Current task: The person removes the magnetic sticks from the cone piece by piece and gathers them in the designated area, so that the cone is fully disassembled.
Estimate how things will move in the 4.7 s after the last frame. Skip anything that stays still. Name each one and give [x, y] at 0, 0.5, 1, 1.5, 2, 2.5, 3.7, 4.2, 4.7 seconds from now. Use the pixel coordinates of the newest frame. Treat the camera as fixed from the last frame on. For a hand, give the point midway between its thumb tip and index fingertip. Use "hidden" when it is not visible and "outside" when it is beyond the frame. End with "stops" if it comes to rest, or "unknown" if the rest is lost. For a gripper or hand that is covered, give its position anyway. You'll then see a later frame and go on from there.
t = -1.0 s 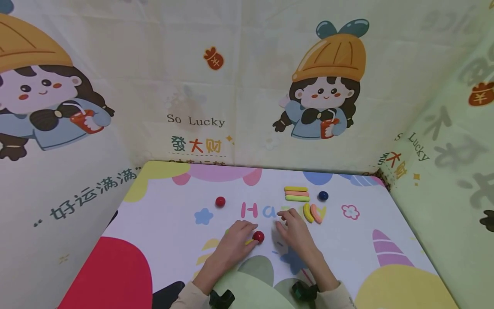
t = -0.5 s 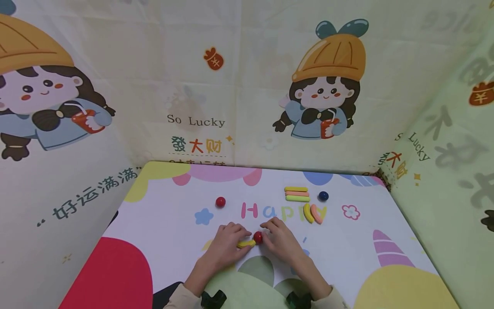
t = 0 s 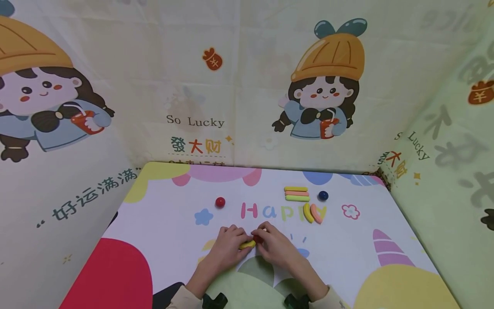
red magnetic ball: [258, 239] [258, 238] [258, 238] [269, 226] [293, 205] [317, 198] [329, 204] stops
right hand: [253, 243] [253, 243] [253, 242] [265, 229] [291, 208] [316, 199] [330, 205] stops

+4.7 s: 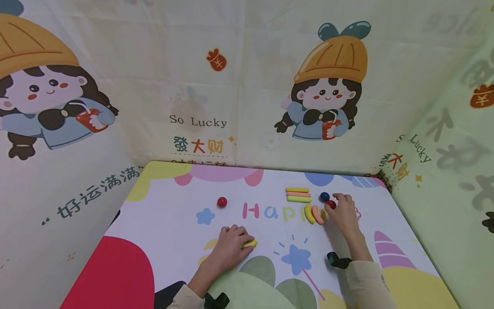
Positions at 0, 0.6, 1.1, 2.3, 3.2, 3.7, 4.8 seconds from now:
curved yellow magnetic stick: [249, 245] [246, 245] [249, 244] [262, 244] [269, 241] [270, 242] [273, 236]
green magnetic ball: hidden [234, 237] [236, 236] [252, 240] [247, 236] [232, 220] [220, 212]
left hand: [253, 247] [239, 239] [237, 238] [255, 243] [249, 239] [233, 222] [220, 214]
right hand: [332, 202] [315, 203] [291, 215] [258, 248] [265, 244] [268, 244] [274, 239]

